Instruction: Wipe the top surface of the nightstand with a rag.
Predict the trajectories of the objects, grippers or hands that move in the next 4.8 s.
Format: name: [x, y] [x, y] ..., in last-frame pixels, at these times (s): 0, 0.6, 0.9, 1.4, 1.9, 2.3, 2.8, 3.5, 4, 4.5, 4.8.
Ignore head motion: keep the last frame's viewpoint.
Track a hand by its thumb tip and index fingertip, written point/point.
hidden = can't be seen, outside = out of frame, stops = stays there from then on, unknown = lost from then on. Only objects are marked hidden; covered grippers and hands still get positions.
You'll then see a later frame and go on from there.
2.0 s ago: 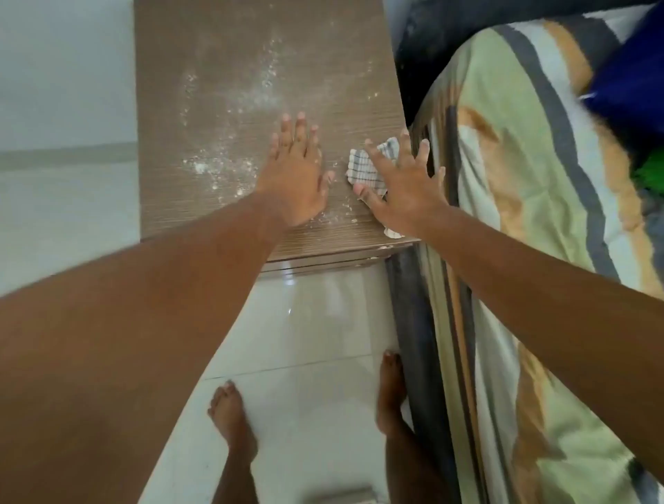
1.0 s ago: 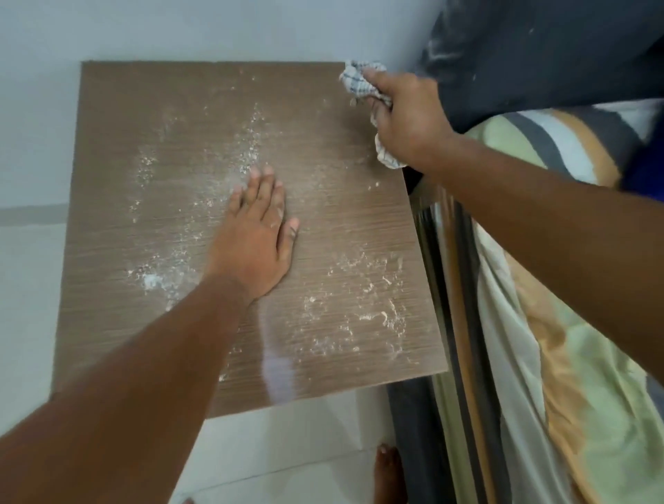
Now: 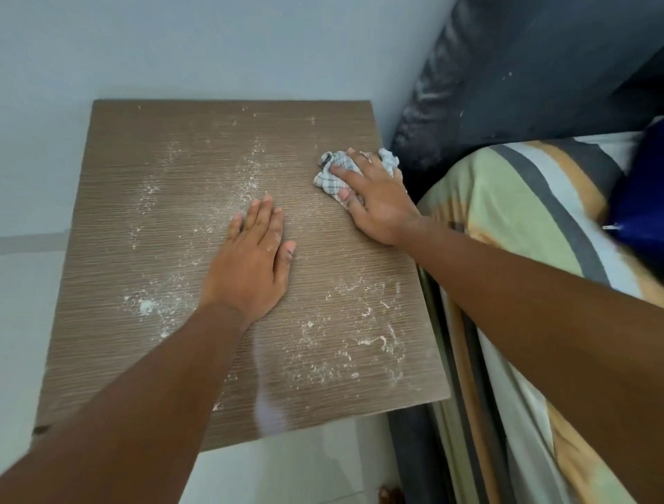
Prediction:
white checkered rag: [338, 173] [370, 323] [384, 369] [342, 458] [345, 132] [338, 98] [277, 142] [298, 300] [328, 417] [272, 433] [244, 194]
left hand: [287, 240]/[274, 204] [287, 244]/[274, 208] [288, 245]/[273, 208] [284, 244]/[271, 207] [253, 212]/[233, 176] [247, 207]/[231, 173] [248, 213]/[233, 178] [240, 220]/[234, 185] [236, 223]/[232, 190] [211, 204]/[208, 169] [163, 191]/[156, 159]
right hand: [343, 189]/[334, 169] [378, 345]/[364, 314] [395, 393]/[372, 364] [367, 473]/[339, 441] [358, 148]/[353, 120] [325, 113]/[335, 90] [276, 160]/[263, 144] [304, 320]/[284, 299] [348, 433]/[313, 424] [308, 446]/[277, 426] [267, 213]/[246, 185]

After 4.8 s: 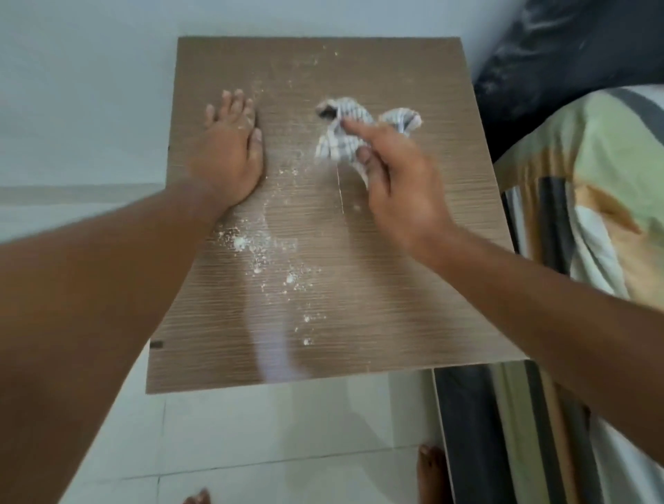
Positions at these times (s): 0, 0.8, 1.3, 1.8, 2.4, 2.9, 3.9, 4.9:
white checkered rag: [348, 130] [307, 56] [300, 159] [319, 268] [330, 377] [260, 291] [215, 57] [229, 294]
left hand: [252, 131]/[244, 99] [249, 125]/[241, 94] [246, 127]/[238, 96] [248, 132]/[242, 102] [243, 133]/[238, 101] [194, 116]/[185, 88] [178, 121]/[170, 106] [160, 135]/[179, 152]
right hand: [367, 152]/[348, 120] [302, 79]/[292, 57] [299, 183]/[279, 163] [314, 303]/[296, 279] [340, 400]/[309, 396] [296, 305]/[266, 281] [223, 67]/[225, 33] [240, 320]/[219, 289]

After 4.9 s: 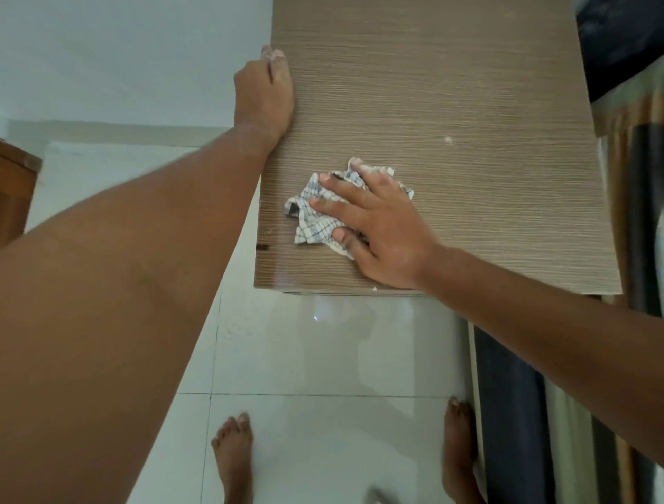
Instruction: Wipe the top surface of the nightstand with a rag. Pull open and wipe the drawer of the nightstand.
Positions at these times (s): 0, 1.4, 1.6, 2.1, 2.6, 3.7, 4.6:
white checkered rag: [327, 206] outside outside [272, 41] [274, 136] [326, 371] [358, 312]
tall wood-grain drawer: hidden hidden hidden hidden [376, 328] [376, 328] [329, 336]
left hand: [271, 49]/[277, 74] [267, 64]/[273, 63] [268, 62]/[271, 55] [265, 71]/[278, 87] [263, 164]/[276, 164] [248, 285]/[270, 274] [270, 298]/[267, 280]
right hand: [337, 230]/[317, 201] outside outside [282, 53]/[270, 43] [292, 152]/[272, 133] [354, 378]/[324, 361] [375, 330]/[379, 321]

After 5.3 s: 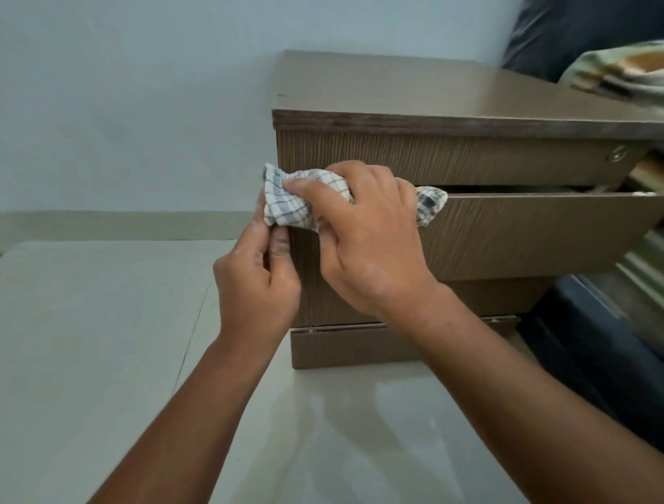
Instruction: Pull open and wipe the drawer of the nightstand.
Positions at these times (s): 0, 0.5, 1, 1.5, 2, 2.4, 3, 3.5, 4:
white checkered rag: [306, 195] [428, 196] [592, 191] outside [420, 195] [315, 209] [534, 205] [636, 207] [429, 238]
tall wood-grain drawer: [456, 237] [427, 243] [472, 242] [479, 243] [473, 222] [454, 226] stops
medium wood-grain drawer: [456, 298] [456, 298] [456, 298] [456, 298] [456, 298] [456, 298] [456, 298] [456, 298] [404, 306]
left hand: [278, 228]/[270, 192] [288, 220]/[273, 182] [295, 213]/[278, 172] [294, 218]/[266, 183] [297, 203]/[269, 168] [280, 238]/[289, 212] [282, 227]/[276, 199] [285, 234]/[282, 221] [289, 285]/[289, 270]
right hand: [322, 215]/[296, 181] [439, 186]/[431, 189] [626, 185]/[603, 187] outside [451, 196]/[433, 172] [329, 222]/[301, 201] [508, 215]/[526, 182] [607, 229]/[652, 203] [435, 264]/[447, 224]

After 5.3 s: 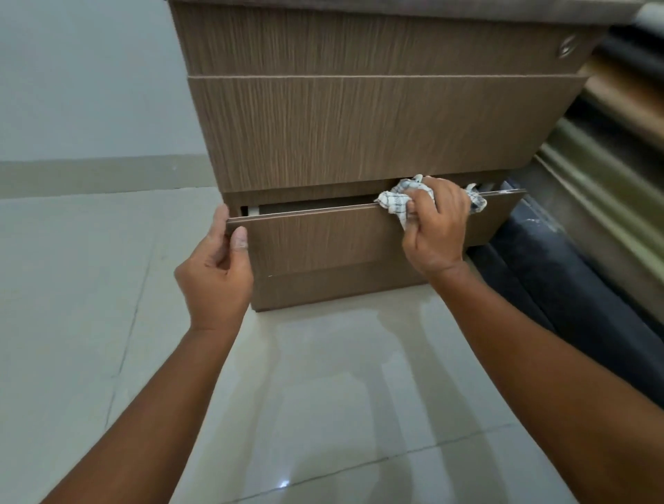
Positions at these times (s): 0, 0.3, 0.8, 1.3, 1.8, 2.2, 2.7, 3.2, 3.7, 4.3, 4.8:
white checkered rag: [407, 198] [477, 190] [540, 189] [396, 177] [261, 229] [312, 225] [442, 204] [535, 184] [376, 223] [284, 250] [267, 279]
medium wood-grain drawer: [373, 235] [374, 234] [374, 231] [367, 222] [358, 222] stops
short wood-grain drawer: [358, 281] [358, 281] [358, 281] [358, 281] [358, 281] [358, 281] [358, 281] [358, 281] [351, 280] [370, 292] [365, 292]
left hand: [239, 234]/[220, 208] [246, 232]/[231, 214] [242, 238]/[210, 205] [239, 224]/[212, 193] [228, 245]/[219, 193] [249, 250]/[215, 192] [247, 252]/[223, 196] [253, 261]/[216, 224] [247, 286]/[245, 268] [242, 298]/[239, 278] [243, 302]/[238, 267]
right hand: [415, 198]/[412, 194] [489, 189]/[480, 185] [566, 199]/[553, 194] [415, 187]/[409, 166] [267, 247]/[244, 229] [321, 244]/[300, 223] [427, 224]/[434, 190] [516, 202]/[551, 187] [376, 251]/[390, 222] [306, 286]/[291, 253] [272, 292]/[265, 280]

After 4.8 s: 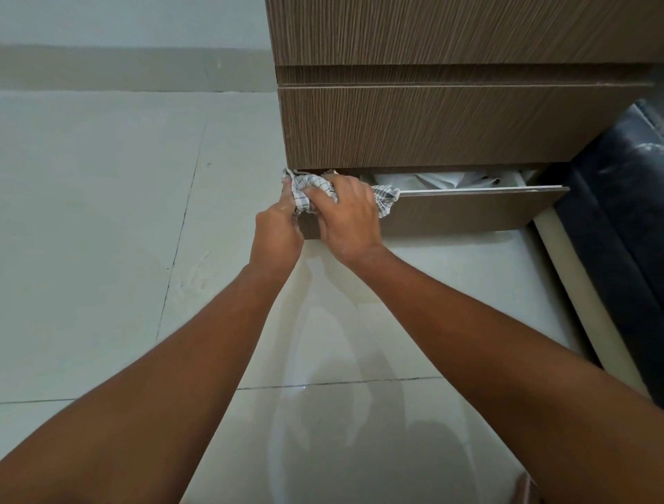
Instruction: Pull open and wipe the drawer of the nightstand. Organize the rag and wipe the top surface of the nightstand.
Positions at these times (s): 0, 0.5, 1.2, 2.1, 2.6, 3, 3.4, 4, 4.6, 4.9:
white checkered rag: [316, 189] [448, 186] [568, 178] [343, 192] [336, 196] [425, 195] [486, 188] [483, 228] [380, 207] [375, 193]
short wood-grain drawer: [425, 212] [422, 213] [432, 211] [418, 185] [411, 185] [411, 185] [411, 185] [411, 185] hidden hidden
left hand: [290, 211]/[287, 173] [290, 211]/[289, 180] [291, 211]/[287, 183] [297, 205]/[284, 162] [296, 212]/[297, 166] [294, 214]/[293, 171] [297, 213]/[303, 165] [299, 218]/[274, 175] [372, 202]/[369, 192] [355, 202]/[362, 172]
right hand: [320, 204]/[314, 191] [459, 201]/[448, 183] [577, 190]/[580, 176] [349, 203]/[337, 184] [343, 212]/[319, 200] [423, 221]/[406, 191] [480, 217]/[473, 179] [483, 230]/[483, 226] [403, 188]/[383, 186] [399, 193]/[390, 178]

